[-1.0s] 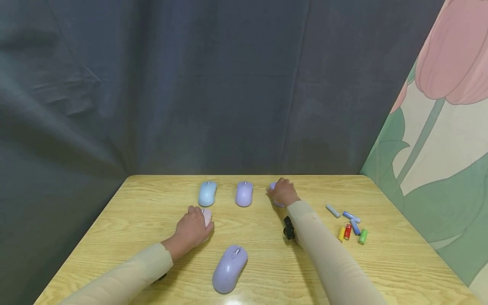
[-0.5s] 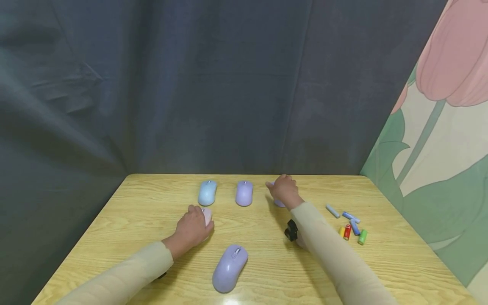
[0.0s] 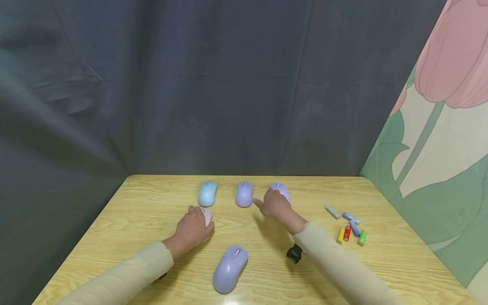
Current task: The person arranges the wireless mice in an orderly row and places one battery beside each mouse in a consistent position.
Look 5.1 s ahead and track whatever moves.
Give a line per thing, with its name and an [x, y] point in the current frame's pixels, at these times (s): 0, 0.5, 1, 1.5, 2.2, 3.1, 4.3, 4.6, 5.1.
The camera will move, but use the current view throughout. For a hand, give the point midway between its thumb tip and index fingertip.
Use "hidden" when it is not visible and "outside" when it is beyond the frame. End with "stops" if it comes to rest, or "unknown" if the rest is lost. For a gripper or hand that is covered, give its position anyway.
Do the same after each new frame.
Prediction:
purple wireless mouse: [230, 269] [230, 269] [230, 269] [230, 269] [229, 270] [229, 269] [242, 238] [242, 230] [243, 227]
right hand: [268, 200] [255, 226] [245, 254] [237, 264] [235, 264] [232, 262] [247, 234] [246, 229] [249, 224]

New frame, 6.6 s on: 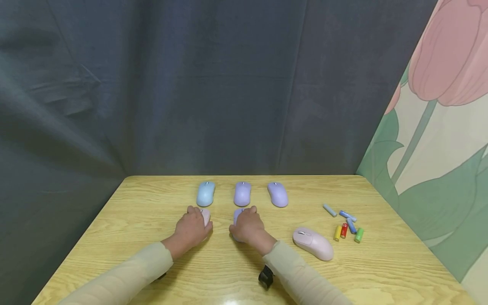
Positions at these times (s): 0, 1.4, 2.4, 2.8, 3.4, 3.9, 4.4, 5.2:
right hand: [246, 223] [252, 215] [279, 214] [290, 220] [302, 231] [305, 235] [305, 239] [306, 240]

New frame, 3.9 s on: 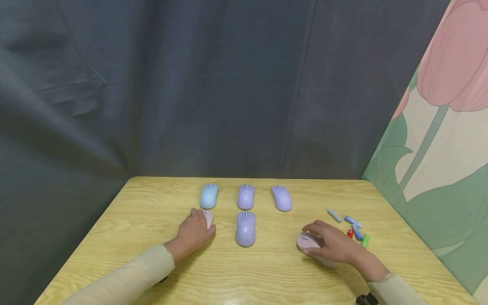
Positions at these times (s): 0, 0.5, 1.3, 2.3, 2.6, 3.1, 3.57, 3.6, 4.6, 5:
pink wireless mouse: [318, 250] [318, 250] [317, 250] [310, 240] [307, 235] [300, 232] [297, 231] stops
right hand: [309, 241] [309, 244] [310, 246] [305, 233] [305, 226] [302, 223] [299, 223] stops

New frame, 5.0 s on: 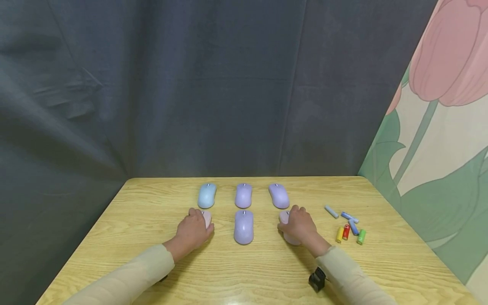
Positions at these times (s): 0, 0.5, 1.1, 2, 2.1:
right hand: [293, 221] [292, 221] [292, 219] [307, 204] [311, 201]

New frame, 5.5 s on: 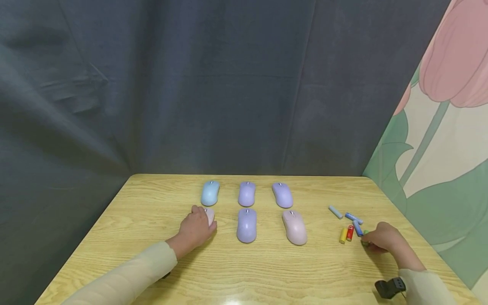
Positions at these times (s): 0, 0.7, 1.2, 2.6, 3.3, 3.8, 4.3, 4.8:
green battery: hidden hidden [369, 232] [335, 209] [314, 203] [292, 201] [269, 197] [251, 194]

